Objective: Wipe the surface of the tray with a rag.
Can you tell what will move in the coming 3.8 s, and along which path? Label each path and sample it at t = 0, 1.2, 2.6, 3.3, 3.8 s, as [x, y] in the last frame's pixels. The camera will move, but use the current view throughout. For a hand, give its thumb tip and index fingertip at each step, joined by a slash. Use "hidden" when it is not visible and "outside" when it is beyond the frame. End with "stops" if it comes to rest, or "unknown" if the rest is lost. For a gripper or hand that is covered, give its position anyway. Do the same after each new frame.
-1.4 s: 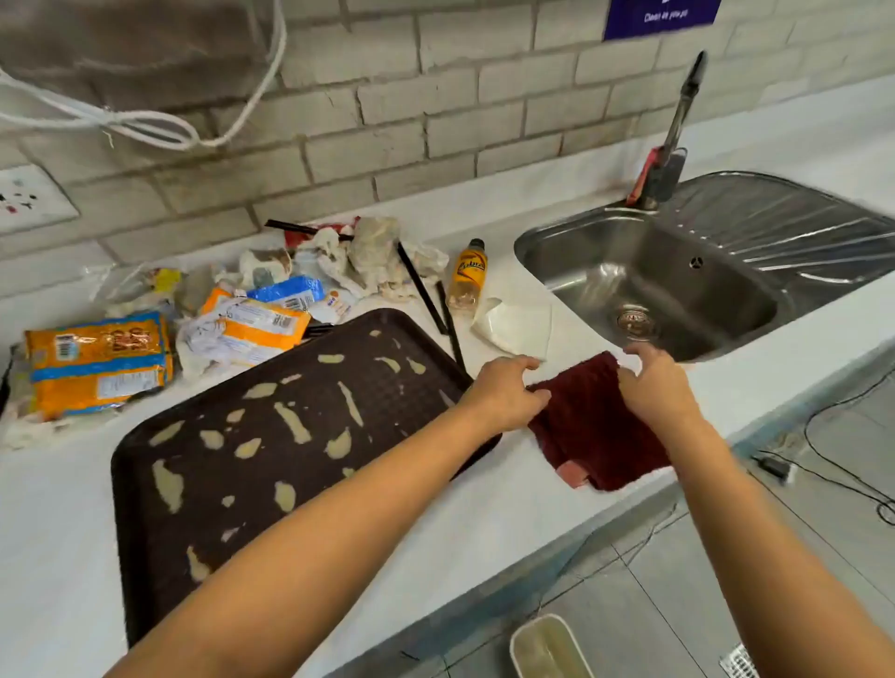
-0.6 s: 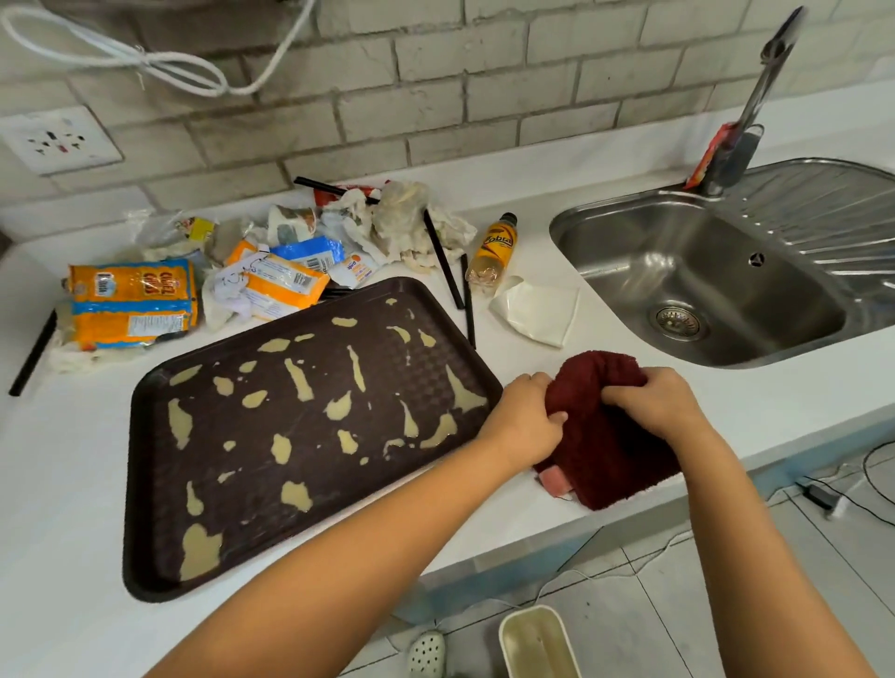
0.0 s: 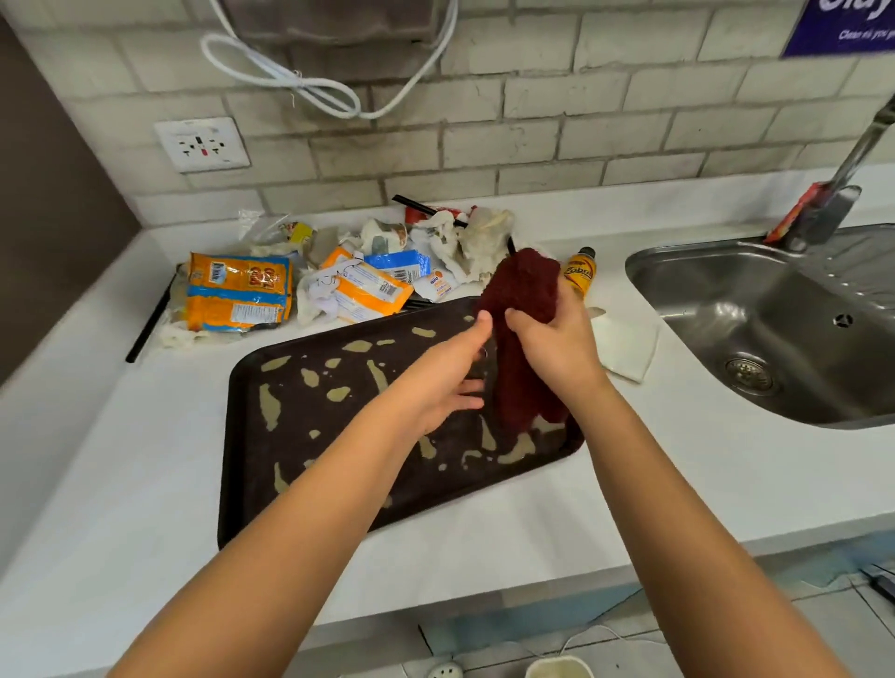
dark red rag: [520, 335] [448, 319] [465, 373] [476, 402] [470, 407]
left hand: [485, 314]/[486, 330] [475, 322]/[456, 310] [530, 386]/[536, 377] [534, 417]/[559, 404] [524, 415]/[560, 405]
right hand: [510, 308]/[520, 274] [567, 388]/[555, 386] stops

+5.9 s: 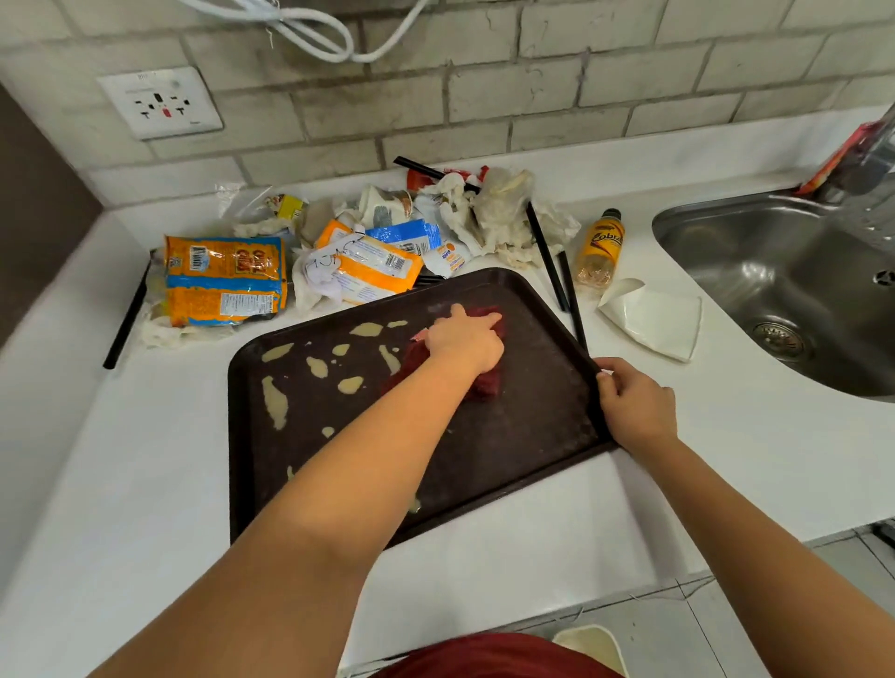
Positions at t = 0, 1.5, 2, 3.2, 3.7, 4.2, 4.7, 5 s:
dark red rag: [450, 356] [394, 375] [460, 405] [477, 349] [436, 328] [422, 353] [363, 367] [355, 385]
dark brown plastic tray: [417, 405] [430, 412] [434, 406] [432, 404] [432, 405] [444, 402] [440, 396] [440, 395]
left hand: [482, 331]/[488, 310] [400, 326]/[391, 310] [451, 343]/[442, 330] [244, 397]/[231, 373] [245, 396]/[233, 372] [249, 386]/[236, 365] [245, 384]/[232, 358] [242, 383]/[231, 358]
right hand: [607, 368]/[592, 363] [587, 354]/[589, 354] [592, 356]/[605, 334] [499, 295]/[488, 294] [424, 310]/[415, 307] [395, 357]/[446, 311] [330, 382]/[333, 325] [339, 374]/[343, 340]

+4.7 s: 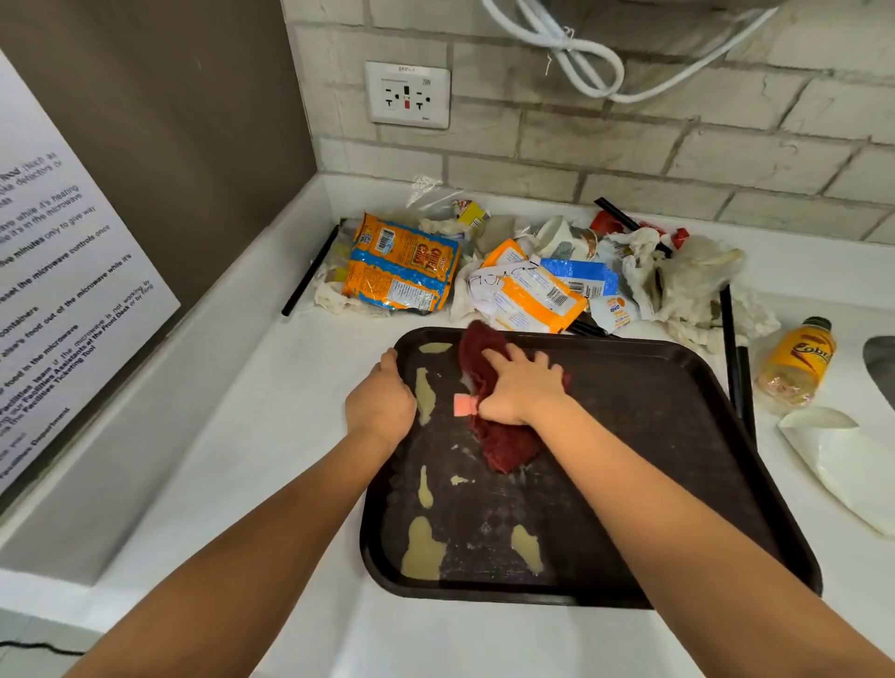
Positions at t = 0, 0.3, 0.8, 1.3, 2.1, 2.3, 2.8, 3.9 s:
dark red rag: [503, 398] [491, 413] [555, 411] [500, 425] [500, 444] [527, 442] [491, 409] [478, 406]
right hand: [471, 403]/[486, 345] [482, 398]/[492, 364] [514, 394]/[532, 343] [460, 413]/[435, 387] [467, 426]/[441, 405] [491, 403]/[477, 376] [453, 363]/[446, 335] [435, 385]/[401, 361]

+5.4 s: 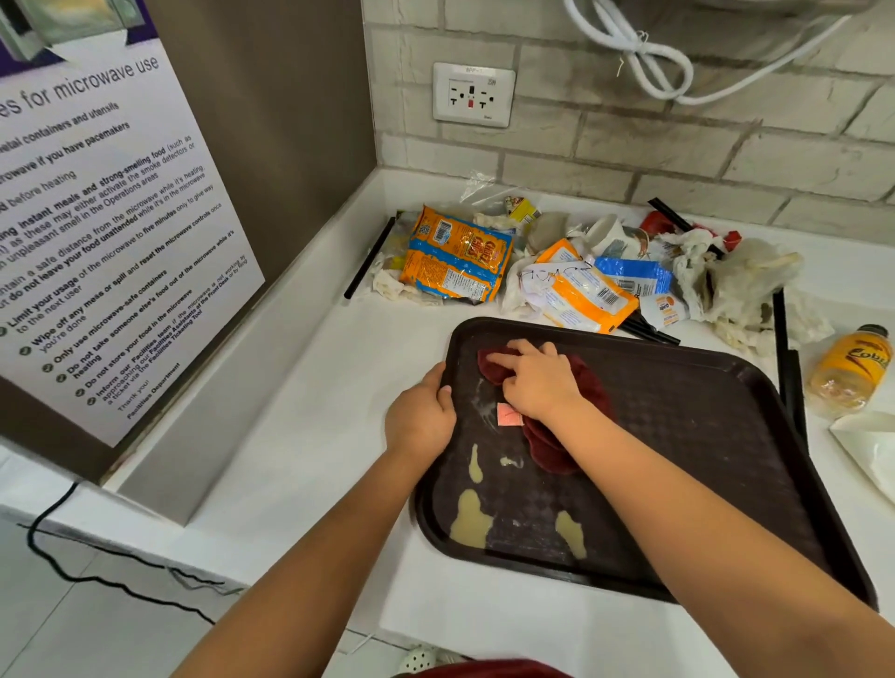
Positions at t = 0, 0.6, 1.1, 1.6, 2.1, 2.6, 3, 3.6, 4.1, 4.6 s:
dark red rag: [551, 408] [600, 429] [581, 446] [634, 447] [559, 460] [572, 459] [579, 481] [536, 489] [561, 487] [540, 497]
left hand: [443, 378]/[439, 353] [449, 375]/[446, 353] [443, 373]/[441, 353] [442, 399]/[437, 368] [434, 401]/[434, 370] [433, 399]/[433, 370] [434, 401]/[432, 380] [420, 420]/[426, 399] [420, 434]/[420, 410] [412, 432]/[418, 414]
right hand: [508, 377]/[486, 352] [560, 396]/[534, 371] [549, 444]/[510, 448] [588, 416]/[566, 388] [501, 451]/[467, 445] [516, 445]/[477, 430] [528, 488]/[488, 485] [478, 496]/[433, 501] [501, 475]/[459, 460] [495, 505]/[447, 518]

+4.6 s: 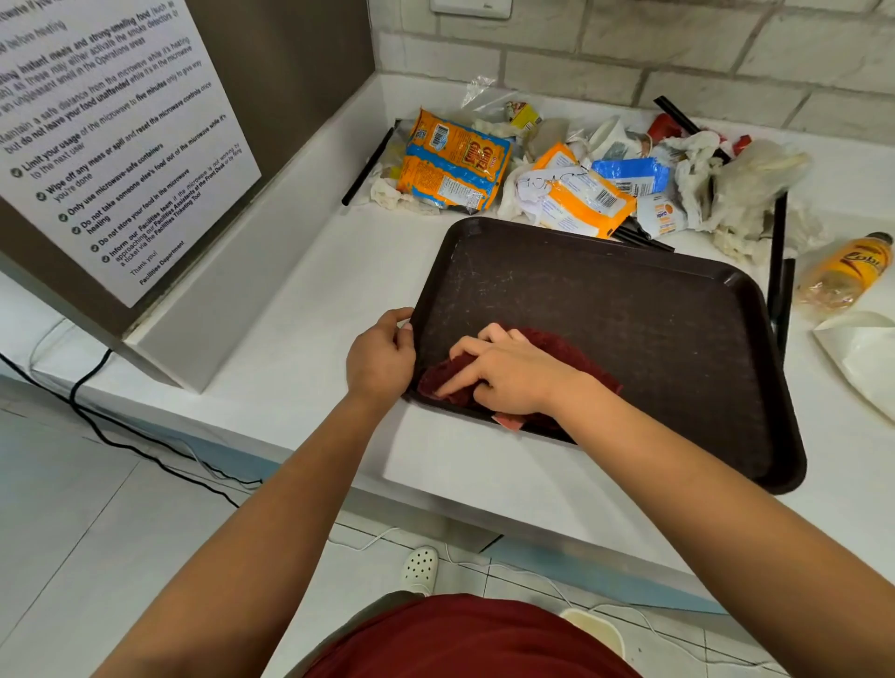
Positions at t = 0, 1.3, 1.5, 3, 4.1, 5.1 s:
dark red rag: [517, 375] [516, 377] [567, 359] [540, 380] [510, 374] [744, 417]
dark brown plastic tray: [604, 344] [605, 344] [599, 334] [593, 330] [605, 343] [591, 342]
right hand: [476, 381]/[433, 392] [471, 361]/[443, 343] [534, 326]/[524, 300] [484, 367]/[447, 361] [473, 378]/[429, 387] [689, 377]/[678, 351]

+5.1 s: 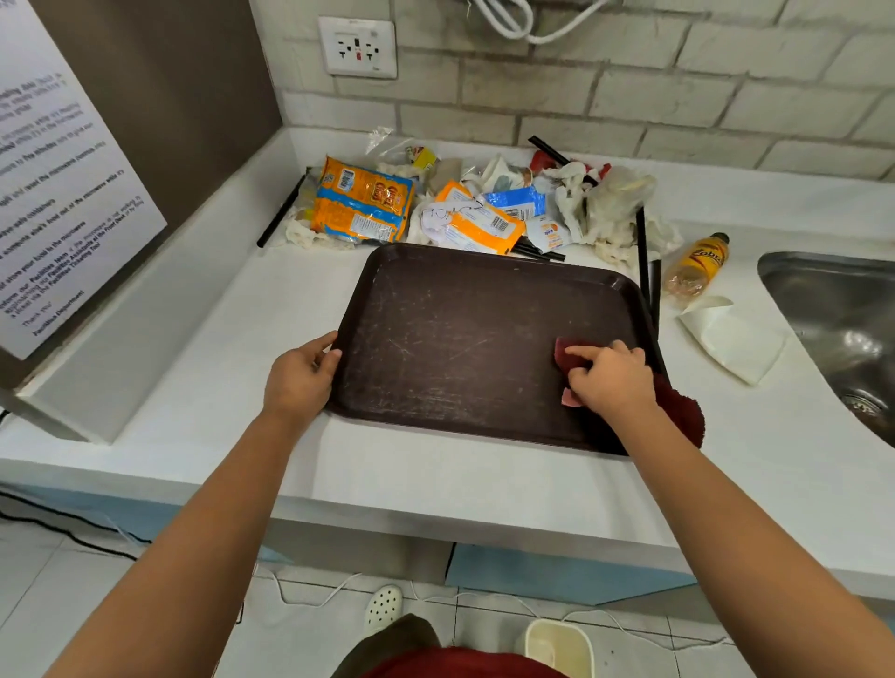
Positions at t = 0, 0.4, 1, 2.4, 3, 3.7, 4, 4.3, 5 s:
dark red rag: [629, 394] [630, 393] [538, 337] [491, 295] [430, 287] [432, 310] [429, 330] [425, 357] [430, 349]
left hand: [333, 348]/[333, 332] [341, 311]/[340, 298] [342, 303]/[342, 288] [352, 283]/[350, 267] [352, 281]/[349, 265] [347, 282]/[348, 269] [346, 281]/[348, 270] [346, 284]/[349, 273] [329, 318]/[335, 302]
right hand: [581, 366]/[572, 345] [586, 362]/[592, 339] [491, 316]/[485, 295] [452, 275]/[447, 252] [392, 270]/[377, 253] [383, 310]/[353, 300] [380, 336]/[342, 333] [392, 367]/[350, 378] [376, 351]/[343, 343]

